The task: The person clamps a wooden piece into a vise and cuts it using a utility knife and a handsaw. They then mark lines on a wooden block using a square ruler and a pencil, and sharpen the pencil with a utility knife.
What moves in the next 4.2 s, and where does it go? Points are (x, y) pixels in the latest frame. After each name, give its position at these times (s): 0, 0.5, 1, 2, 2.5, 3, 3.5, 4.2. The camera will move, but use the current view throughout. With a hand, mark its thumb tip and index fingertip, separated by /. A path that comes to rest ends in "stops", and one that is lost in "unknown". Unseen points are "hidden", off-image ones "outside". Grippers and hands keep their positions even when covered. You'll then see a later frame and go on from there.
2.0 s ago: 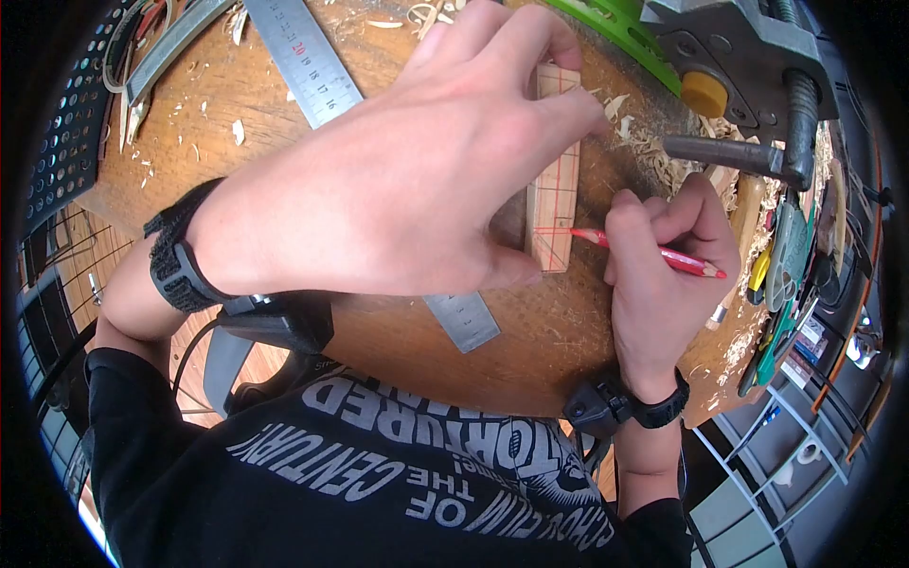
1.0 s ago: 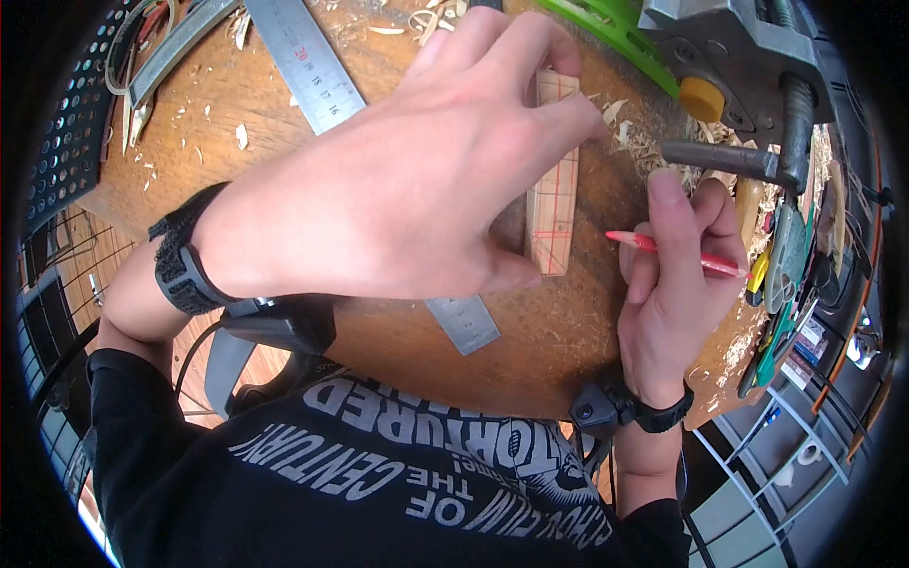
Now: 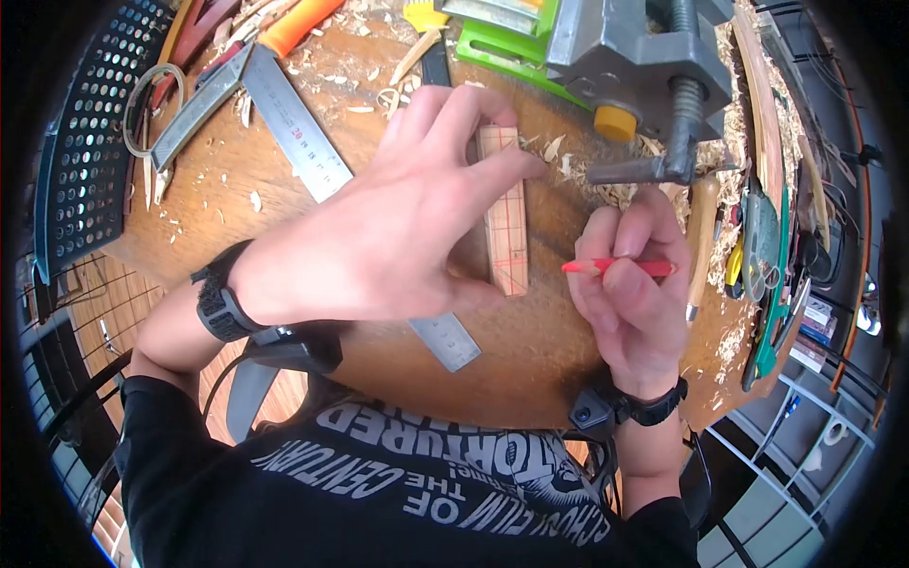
red pencil: (618, 267) (612, 247) (596, 268) (211, 39) (290, 3) outside outside outside
left hand: (473, 273)/(543, 168) (542, 313)/(581, 182) (589, 263)/(608, 252) outside/(275, 26) outside/(398, 4) outside (483, 1)/(494, 34) outside/(457, 3)
right hand: (608, 278)/(630, 250) (630, 261)/(619, 221) (632, 258)/(626, 231) (635, 215)/(614, 246) (642, 208)/(621, 236) (644, 207)/(620, 219) (634, 200)/(606, 219) (626, 207)/(602, 225)

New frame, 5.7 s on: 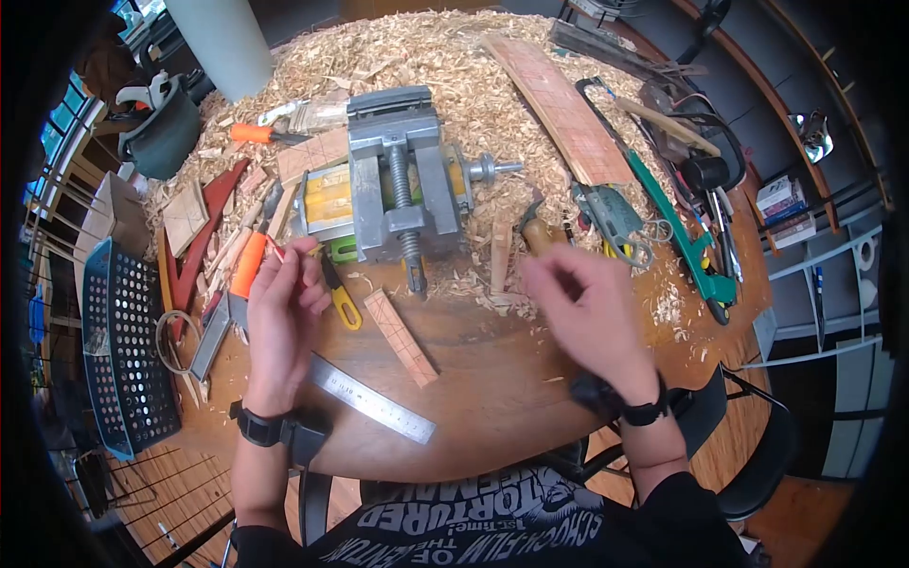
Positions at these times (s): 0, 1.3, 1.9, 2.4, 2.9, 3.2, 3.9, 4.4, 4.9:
red pencil: (280, 254) (282, 261) (267, 258) (424, 271) (537, 210) (562, 176) (574, 165) (572, 176) (571, 178)
yellow and black utility knife: (614, 250) (614, 250) (631, 219) (663, 221) (696, 249) (656, 226) (625, 166) (615, 179) (614, 184)
left hand: (289, 251)/(311, 239) (292, 257)/(316, 261) (277, 257)/(307, 260) (439, 278)/(479, 285) (554, 209)/(572, 228) (571, 179)/(590, 197) (607, 161)/(598, 167) (607, 178)/(596, 175) (605, 181)/(591, 180)
right hand: (530, 264)/(536, 278) (611, 254)/(625, 256) (638, 253)/(661, 249) (668, 236)/(693, 247) (725, 248)/(681, 250) (669, 235)/(637, 232) (614, 165)/(631, 180) (598, 185)/(622, 188) (595, 188)/(620, 194)

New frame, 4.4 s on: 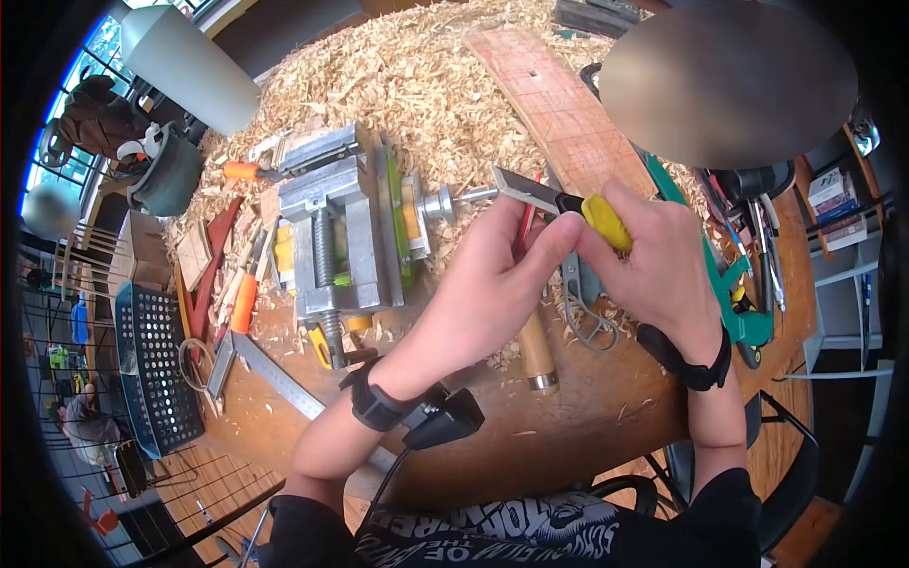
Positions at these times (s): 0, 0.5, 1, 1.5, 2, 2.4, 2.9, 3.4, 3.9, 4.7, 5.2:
yellow and black utility knife: (596, 216) (598, 220) (599, 218) (598, 219) (599, 218) (613, 198) (607, 214) (608, 217) (608, 220) (626, 205) (611, 225)
left hand: (571, 225)/(566, 215) (571, 227)/(561, 219) (566, 229)/(558, 220) (563, 225)/(555, 218) (568, 225)/(540, 238) (567, 229)/(516, 252) (582, 229)/(569, 224) (580, 236)/(564, 231) (575, 242)/(547, 244) (591, 254)/(521, 245) (608, 278)/(601, 264)
right hand: (567, 229)/(609, 225) (567, 230)/(609, 231) (563, 231)/(613, 231) (562, 229)/(618, 231) (571, 229)/(621, 229) (574, 206)/(625, 213) (569, 225)/(621, 225) (565, 229)/(621, 231) (558, 240)/(629, 228) (587, 206)/(641, 221) (559, 242)/(623, 240)

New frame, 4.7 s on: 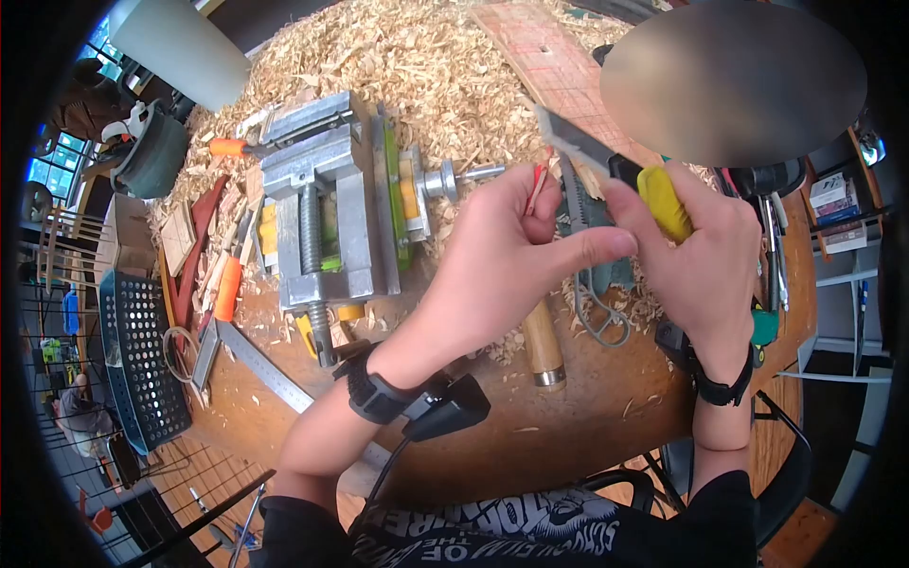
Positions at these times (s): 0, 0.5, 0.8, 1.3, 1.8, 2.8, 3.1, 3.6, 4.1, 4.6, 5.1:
red pencil: (537, 189) (558, 215) (558, 210) (552, 203) (554, 192) (554, 202) (551, 193) (580, 192) (574, 204) (555, 206) (545, 195)
yellow and black utility knife: (652, 192) (637, 213) (638, 216) (639, 212) (652, 205) (651, 200) (671, 186) (661, 202) (650, 207) (632, 205) (651, 185)
left hand: (614, 243)/(538, 230) (637, 273)/(625, 256) (636, 268)/(629, 257) (624, 252)/(600, 257) (635, 270)/(541, 242) (619, 239)/(528, 255) (616, 225)/(549, 242) (599, 207)/(607, 225) (629, 238)/(614, 219) (607, 230)/(577, 238) (598, 225)/(545, 242)
right hand: (611, 190)/(667, 210) (580, 228)/(648, 230) (577, 235)/(654, 238) (592, 225)/(657, 223) (592, 217)/(656, 228) (605, 208)/(664, 214) (630, 182)/(676, 202) (613, 208)/(669, 214) (595, 218)/(663, 231) (587, 220)/(643, 227) (610, 186)/(657, 203)

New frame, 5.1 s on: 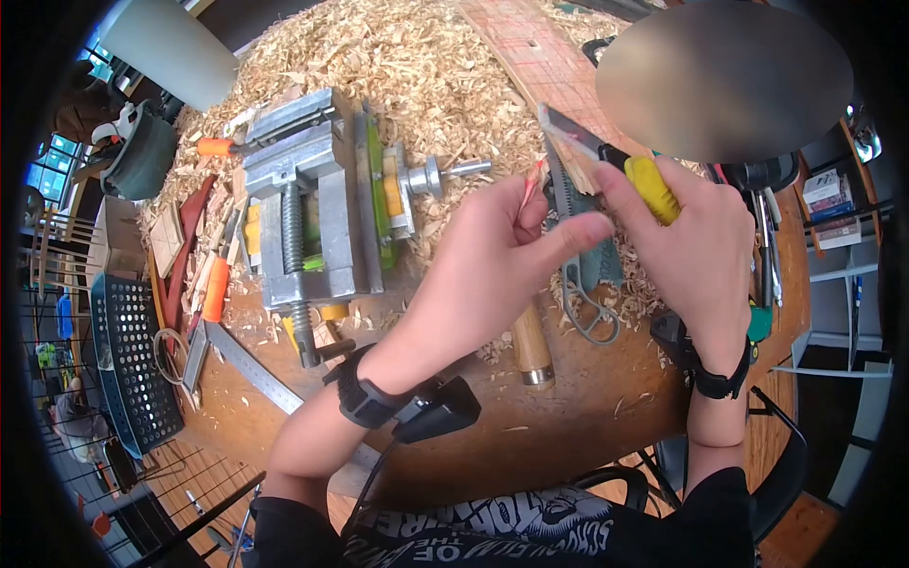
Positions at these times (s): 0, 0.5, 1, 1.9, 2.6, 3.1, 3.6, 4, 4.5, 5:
red pencil: (530, 190) (535, 194) (507, 143) (548, 195) (582, 206) (620, 196) (624, 197) (619, 191) (576, 175) (556, 170)
yellow and black utility knife: (641, 179) (659, 166) (664, 166) (630, 195) (672, 186) (707, 161) (704, 160) (681, 182) (637, 181) (622, 188)
left hand: (585, 220)/(530, 238) (587, 196)/(576, 222) (520, 153)/(553, 160) (604, 223)/(588, 206) (618, 274)/(595, 163) (527, 180)/(532, 140) (555, 171)/(559, 157) (611, 229)/(616, 221) (580, 196)/(602, 189) (565, 178)/(582, 212)
right hand: (597, 180)/(646, 197) (613, 160)/(655, 188) (617, 159)/(659, 190) (581, 207)/(638, 215) (593, 212)/(607, 209) (624, 177)/(643, 187) (627, 176)/(641, 186) (623, 187)/(621, 194) (582, 198)/(639, 201) (583, 195)/(634, 210)

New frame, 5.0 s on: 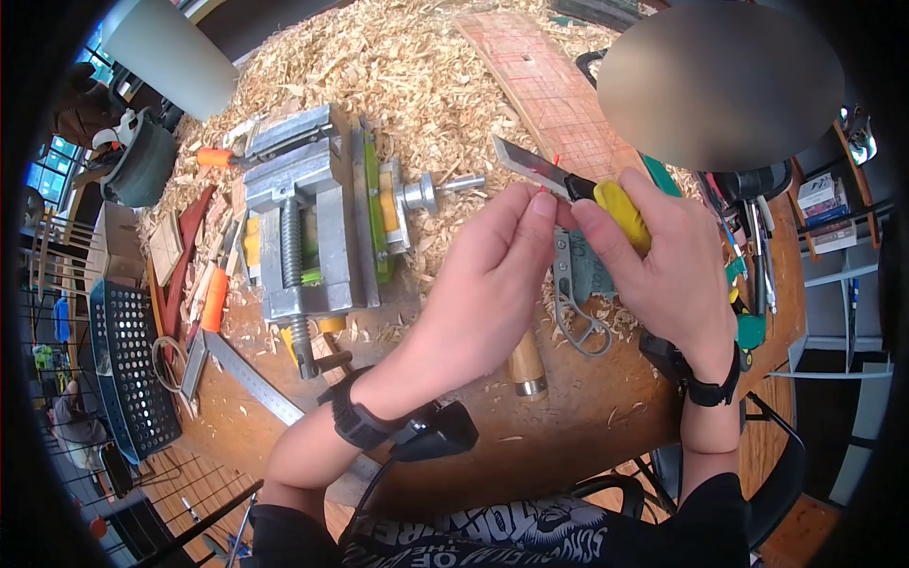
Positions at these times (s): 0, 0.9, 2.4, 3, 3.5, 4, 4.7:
yellow and black utility knife: (611, 204) (638, 181) (608, 199) (608, 202) (633, 187) (610, 202) (637, 189)
left hand: (554, 196)/(572, 229) (542, 195)/(562, 237) (527, 187)/(558, 211) (529, 196)/(551, 224) stops
right hand: (572, 213)/(623, 225) (610, 177)/(642, 201) (581, 208)/(626, 211) (579, 205)/(615, 219) (601, 186)/(628, 201) (582, 206)/(613, 222) (605, 184)/(631, 204)

